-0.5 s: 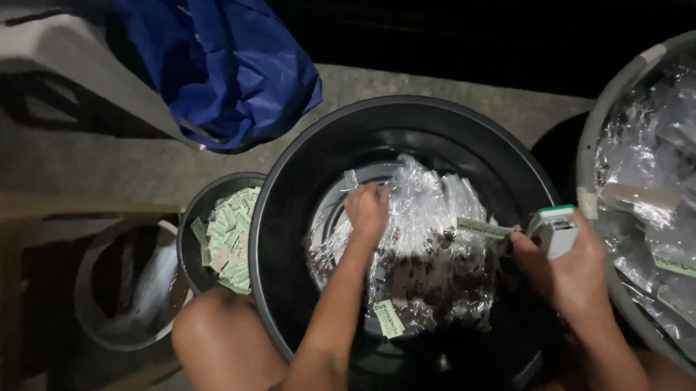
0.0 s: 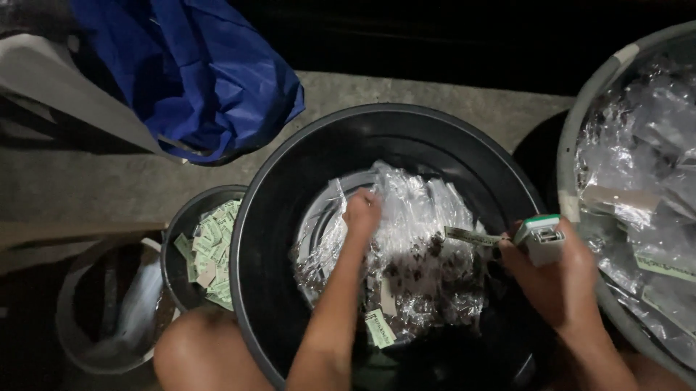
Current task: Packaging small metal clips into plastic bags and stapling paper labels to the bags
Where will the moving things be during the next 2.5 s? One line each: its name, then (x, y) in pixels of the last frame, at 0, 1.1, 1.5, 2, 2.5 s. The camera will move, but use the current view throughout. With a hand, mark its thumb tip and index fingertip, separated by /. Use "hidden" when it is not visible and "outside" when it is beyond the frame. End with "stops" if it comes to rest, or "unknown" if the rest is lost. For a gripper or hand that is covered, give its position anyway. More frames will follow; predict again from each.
green and grey stapler: (542, 239) (555, 241) (510, 237) (567, 281) (609, 362)
folded green paper label: (472, 237) (479, 234) (448, 232) (449, 287) outside
small clear plastic bag of clips: hidden (405, 190) (399, 178) (427, 362) outside
left hand: (373, 198)/(375, 201) (397, 170)/(389, 173) (386, 187)/(395, 170) (451, 367)/(424, 304) outside
right hand: (504, 244)/(519, 231) (514, 244)/(530, 232) (478, 241)/(496, 235) (485, 279)/(515, 276) (502, 358)/(545, 344)

